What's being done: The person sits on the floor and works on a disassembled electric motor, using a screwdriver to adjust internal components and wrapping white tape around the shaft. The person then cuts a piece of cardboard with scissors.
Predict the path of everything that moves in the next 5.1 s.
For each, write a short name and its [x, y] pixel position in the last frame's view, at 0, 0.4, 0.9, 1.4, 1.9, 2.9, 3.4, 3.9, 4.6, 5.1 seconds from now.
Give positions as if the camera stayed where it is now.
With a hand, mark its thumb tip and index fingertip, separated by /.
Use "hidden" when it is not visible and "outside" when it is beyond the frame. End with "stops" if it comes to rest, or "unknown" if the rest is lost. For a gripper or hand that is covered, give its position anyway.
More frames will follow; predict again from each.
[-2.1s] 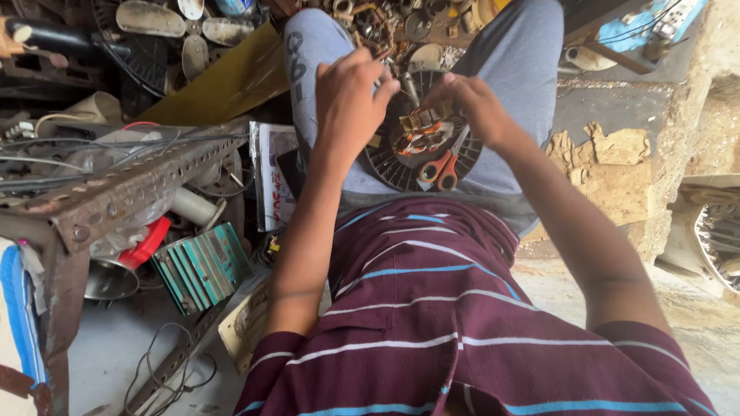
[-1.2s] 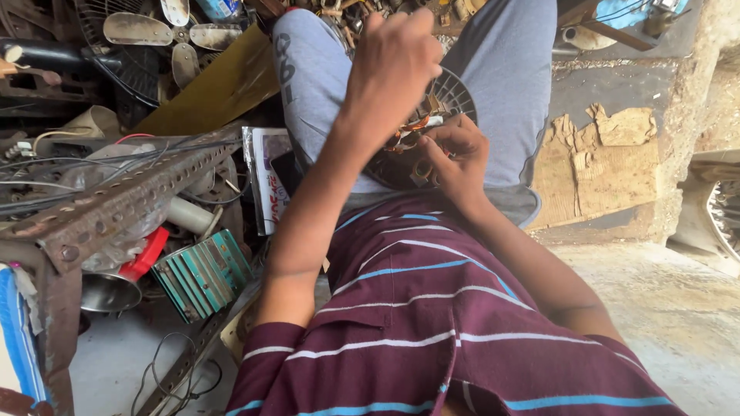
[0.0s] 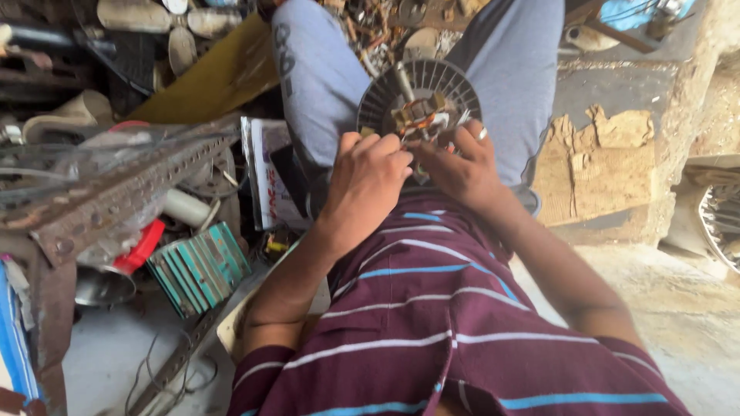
motor stator with copper coils and shaft: [420, 118] [418, 130] [418, 136] [424, 127] [422, 128] [408, 120] [412, 135] [410, 140] [414, 149] [417, 162]
thin copper wire: [410, 98] [425, 98] [393, 80] [355, 139] [363, 121] [382, 84] [341, 122] [357, 130] [358, 130] hidden
left hand: [413, 170]/[412, 164] [427, 77]/[414, 77] [394, 72]/[379, 73] [419, 175]/[420, 174] [429, 177]/[419, 186] [385, 79]/[369, 80] [402, 166]/[400, 169] [410, 176]/[402, 184] [408, 174]/[396, 190] [404, 182]/[396, 198]
right hand: [427, 162]/[416, 149] [427, 151]/[433, 148] [446, 81]/[422, 97] [428, 160]/[418, 149] [429, 172]/[428, 160] [449, 79]/[417, 106] [411, 112]/[413, 123] [419, 152]/[392, 116] [410, 161]/[403, 123] [405, 174]/[403, 140]

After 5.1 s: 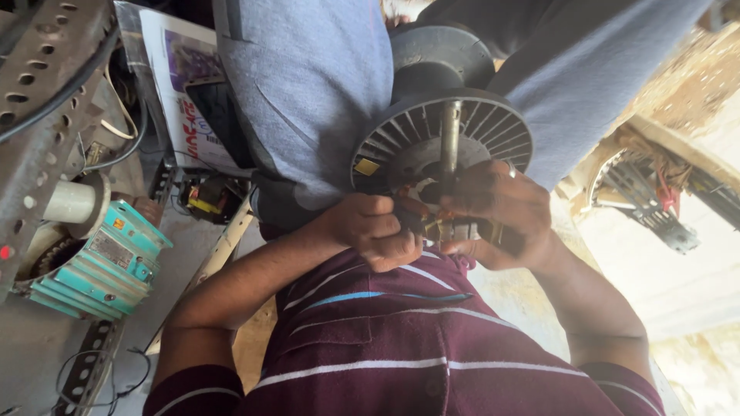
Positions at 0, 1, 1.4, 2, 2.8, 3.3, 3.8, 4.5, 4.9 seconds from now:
motor stator with copper coils and shaft: [451, 222] [440, 213] [448, 213] [448, 218] [471, 199] [454, 165] [464, 178] [476, 207] [455, 182]
thin copper wire: hidden hidden hidden [374, 147] [398, 200] [476, 148] hidden hidden hidden
left hand: [418, 225]/[403, 241] [417, 213]/[391, 235] [413, 210]/[391, 235] [438, 224]/[428, 231] [460, 248]/[442, 257] [489, 140]/[478, 132] [462, 208]/[441, 199] [461, 272]/[449, 271] [490, 144]/[482, 141]
right hand: [442, 255]/[450, 204] [493, 207]/[461, 205] [485, 232]/[453, 187] [463, 246]/[463, 217] [451, 222]/[457, 213] [456, 186]/[460, 186] [520, 135]/[473, 146] [447, 227]/[453, 225] [458, 212]/[460, 202]

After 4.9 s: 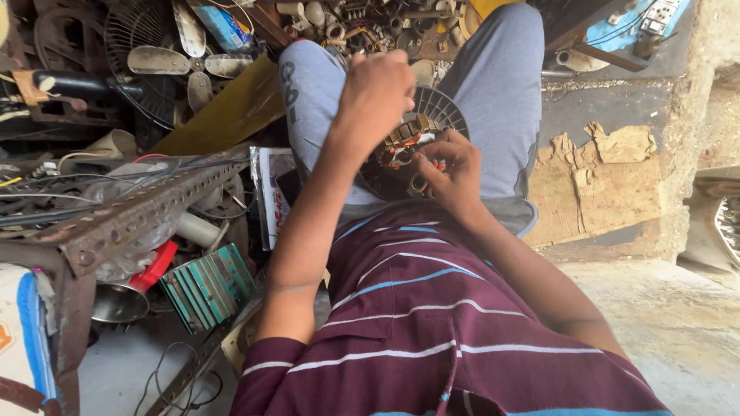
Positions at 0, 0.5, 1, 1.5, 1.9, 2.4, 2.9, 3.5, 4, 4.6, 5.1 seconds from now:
motor stator with copper coils and shaft: [407, 136] [408, 138] [408, 130] [395, 151] [409, 138] [417, 127] [420, 145] [419, 137] [421, 132] [418, 131] [415, 130]
thin copper wire: hidden [380, 102] hidden hidden hidden hidden hidden [395, 92] [400, 95] stops
left hand: [413, 97]/[405, 95] [374, 95]/[364, 96] [402, 186]/[398, 174] [378, 150]/[369, 144] [412, 188]/[410, 168] [403, 196]/[396, 196] [436, 100]/[432, 94] [396, 81]/[382, 82] [412, 187]/[411, 181] [412, 87]/[400, 80] [412, 82]/[400, 77]
right hand: [419, 159]/[420, 154] [437, 82]/[414, 110] [411, 166]/[404, 154] [388, 133]/[381, 125] [394, 116]/[388, 108] [424, 172]/[411, 160] [429, 153]/[433, 153] [445, 90]/[427, 108] [428, 175]/[416, 158] [445, 127]/[449, 123] [415, 136]/[423, 95]

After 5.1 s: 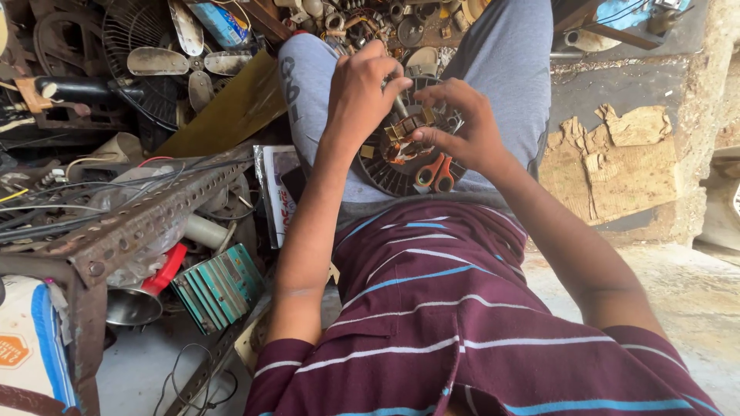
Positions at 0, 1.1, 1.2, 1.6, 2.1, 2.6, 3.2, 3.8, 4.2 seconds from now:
motor stator with copper coils and shaft: [410, 132] [412, 126] [411, 126] [409, 129] [408, 122] [416, 135] [403, 143] [416, 153] [415, 148]
thin copper wire: [402, 95] [354, 129] [352, 129] [355, 143] hidden hidden hidden [353, 154] hidden
left hand: [408, 81]/[396, 77] [419, 166]/[405, 171] [417, 162]/[404, 169] [415, 157]/[405, 166] [416, 160]/[405, 170] [409, 155]/[396, 168] [402, 159]/[396, 170] [418, 166]/[407, 179] [426, 178]/[410, 192]
right hand: [411, 138]/[418, 96] [423, 145]/[411, 126] [422, 146]/[411, 129] [416, 134]/[417, 128] [410, 140]/[411, 132] [423, 107]/[423, 118] [392, 117]/[383, 119] [423, 109]/[415, 99] [431, 95]/[425, 77]

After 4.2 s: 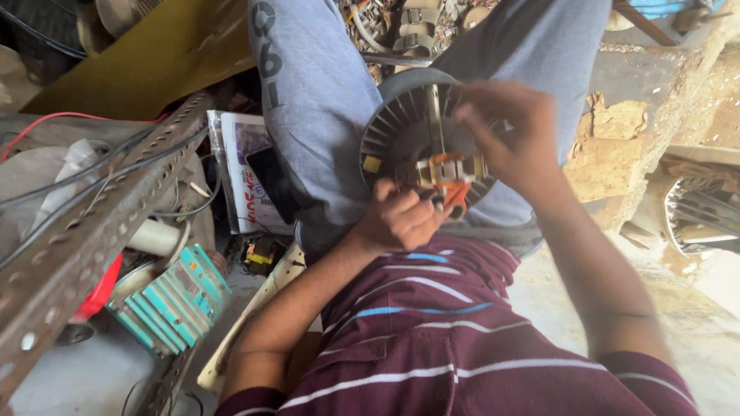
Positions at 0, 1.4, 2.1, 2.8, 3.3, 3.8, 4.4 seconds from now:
motor stator with copper coils and shaft: [441, 173] [454, 183] [451, 167] [444, 165] [447, 163] [465, 162] [454, 175]
left hand: [447, 205]/[428, 218] [430, 102]/[413, 96] [435, 228]/[428, 226] [470, 124]/[459, 121] [430, 155]/[415, 151] [459, 198]/[459, 194] [439, 113]/[425, 108]
right hand: [470, 115]/[466, 93] [513, 174]/[475, 159] [447, 206]/[446, 200] [451, 188]/[458, 184] [489, 110]/[455, 132] [451, 196]/[460, 187] [507, 128]/[465, 144]

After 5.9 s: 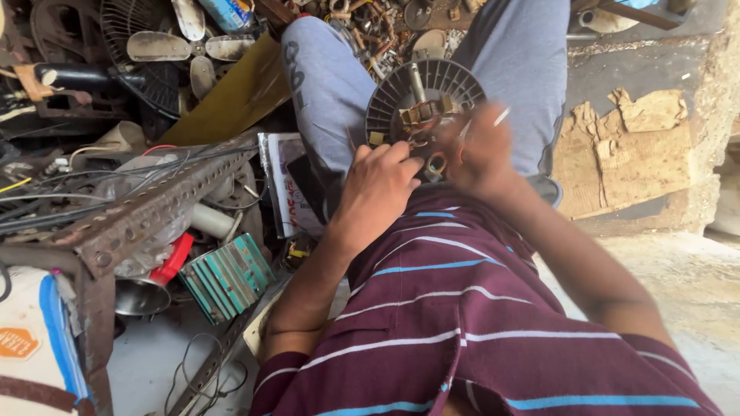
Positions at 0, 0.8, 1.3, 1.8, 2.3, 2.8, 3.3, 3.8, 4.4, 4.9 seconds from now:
motor stator with copper coils and shaft: [429, 117] [421, 121] [444, 131] [421, 134] [422, 121] [424, 120] [445, 130] [419, 122] [427, 128] [450, 135]
left hand: [419, 178]/[418, 169] [419, 164]/[422, 156] [441, 90]/[435, 104] [391, 64]/[378, 63] [398, 120]/[391, 124] [427, 186]/[430, 168] [437, 118]/[433, 118] [414, 77]/[406, 73] [424, 176]/[421, 158] [437, 122]/[436, 126]
right hand: [441, 139]/[441, 136] [423, 90]/[429, 90] [436, 150]/[443, 147] [455, 89]/[431, 104] [459, 81]/[436, 99] [451, 91]/[438, 88] [433, 149]/[438, 144] [435, 136]/[440, 138] [443, 79]/[441, 94] [437, 153]/[442, 147]

